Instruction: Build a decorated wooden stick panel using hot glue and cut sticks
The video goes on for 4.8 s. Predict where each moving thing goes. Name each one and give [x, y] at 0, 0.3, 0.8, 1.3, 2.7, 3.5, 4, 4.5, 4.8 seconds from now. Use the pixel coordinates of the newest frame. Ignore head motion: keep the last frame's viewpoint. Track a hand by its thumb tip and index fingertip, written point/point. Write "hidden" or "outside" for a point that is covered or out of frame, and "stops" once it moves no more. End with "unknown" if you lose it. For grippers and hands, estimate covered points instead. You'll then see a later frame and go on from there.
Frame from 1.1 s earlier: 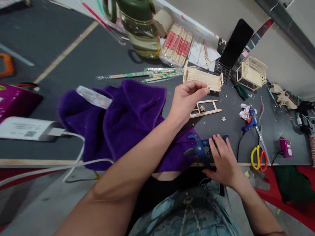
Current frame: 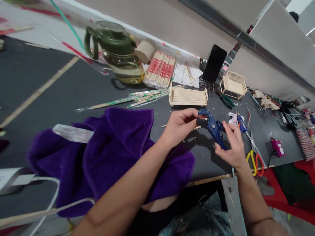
blue-handled cutter: [214, 128] [214, 128] [215, 128] [214, 127] [213, 130] [214, 128] [225, 120] [216, 120] [223, 120]
ladder-like wooden stick panel: [196, 127] [196, 127] [196, 127] [196, 127] [196, 127] [196, 127] [196, 127] [194, 127] [189, 129]
short thin wooden stick: [203, 118] [205, 119] [204, 117] [203, 117] [206, 124] [208, 124] [202, 118] [200, 118] [199, 119]
left hand: [210, 121]/[202, 124] [209, 121]/[202, 125] [203, 120]/[202, 125] [203, 120]/[202, 126] [207, 125]/[203, 127] [208, 126]/[204, 129] [207, 121]/[202, 119] [202, 124]/[197, 119] [196, 120]/[194, 120]
right hand: [218, 143]/[224, 120] [218, 143]/[224, 120] [219, 141]/[224, 120] [217, 142]/[224, 119] [209, 139]/[212, 128] [209, 134]/[211, 134] [218, 128]/[226, 118] [215, 116]/[218, 113] [202, 118]/[201, 120]

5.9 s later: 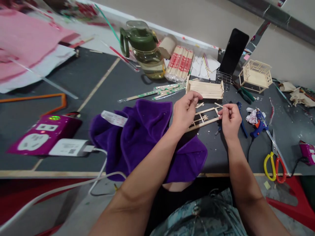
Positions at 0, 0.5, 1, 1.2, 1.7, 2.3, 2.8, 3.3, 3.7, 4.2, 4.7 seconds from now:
ladder-like wooden stick panel: [204, 117] [204, 117] [204, 117] [204, 117] [204, 117] [204, 117] [205, 118] [202, 117] [199, 114] [198, 119] [197, 121]
short thin wooden stick: [219, 106] [223, 106] [221, 106] [221, 107] [220, 107] [220, 108] [223, 107] [226, 106] [230, 105] [217, 111] [205, 112]
left hand: [196, 100]/[202, 100] [196, 103]/[200, 100] [198, 109]/[198, 111] [197, 110]/[197, 113] [200, 111]/[199, 114] [202, 111]/[201, 114] [203, 111]/[207, 110] [200, 109]/[205, 110] [196, 106]/[201, 107] [199, 112]/[202, 113] [199, 113]/[203, 113]
right hand: [224, 107]/[223, 108] [228, 108]/[226, 107] [226, 108]/[224, 107] [226, 109]/[224, 107] [226, 108]/[223, 107] [224, 109]/[222, 107] [227, 107]/[225, 107] [229, 107]/[229, 106] [235, 106]/[235, 109] [216, 111]/[217, 109] [206, 115]/[203, 113]

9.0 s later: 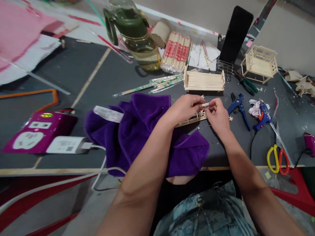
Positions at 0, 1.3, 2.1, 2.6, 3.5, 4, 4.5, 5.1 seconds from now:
blue hot glue gun: [264, 116] [264, 116] [264, 116] [264, 116] [264, 116] [264, 116] [268, 117] [276, 113]
left hand: [200, 107]/[206, 107] [198, 106]/[205, 106] [200, 106]/[205, 106] [200, 106]/[205, 106] [199, 112]/[200, 108] stops
right hand: [206, 109]/[209, 106] [207, 110]/[206, 107] [205, 110]/[205, 108] [205, 111]/[204, 109] [221, 106]/[221, 102] [254, 109]/[252, 113] [265, 118]/[266, 122] [269, 119]/[271, 116]

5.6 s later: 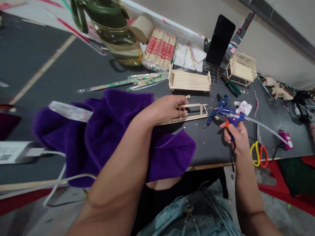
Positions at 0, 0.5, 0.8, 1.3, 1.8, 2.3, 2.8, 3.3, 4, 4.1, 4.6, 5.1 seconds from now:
blue hot glue gun: [233, 118] [211, 118] [210, 119] [210, 119] [210, 119] [210, 120] [210, 119] [210, 119] [210, 119] [210, 119] [211, 119] [214, 117]
right hand: [229, 124]/[230, 122] [210, 125]/[210, 126] [209, 126]/[210, 126] [210, 125]/[211, 127] [209, 126]/[211, 127] [210, 126]/[211, 127] [209, 126]/[211, 128] [209, 126]/[211, 128] [208, 126]/[211, 129] [209, 126]/[211, 129] [209, 126]/[212, 128] [215, 123]/[209, 129]

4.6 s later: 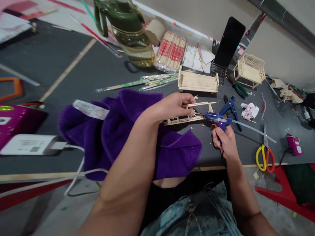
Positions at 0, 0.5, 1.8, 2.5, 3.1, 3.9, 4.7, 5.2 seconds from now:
blue hot glue gun: [219, 121] [223, 119] [255, 118] stops
left hand: [196, 115]/[194, 109] [196, 114]/[194, 110] [195, 113]/[192, 109] [192, 111]/[191, 107] [192, 110]/[189, 106] [192, 112]/[191, 107] [193, 107]/[193, 108] [192, 106]/[193, 108]
right hand: [216, 127]/[219, 129] [222, 125]/[216, 130] [253, 122]/[254, 123] [225, 115]/[222, 117] [214, 113]/[214, 116] [202, 110]/[199, 112] [199, 112]/[198, 118] [198, 112]/[197, 117]

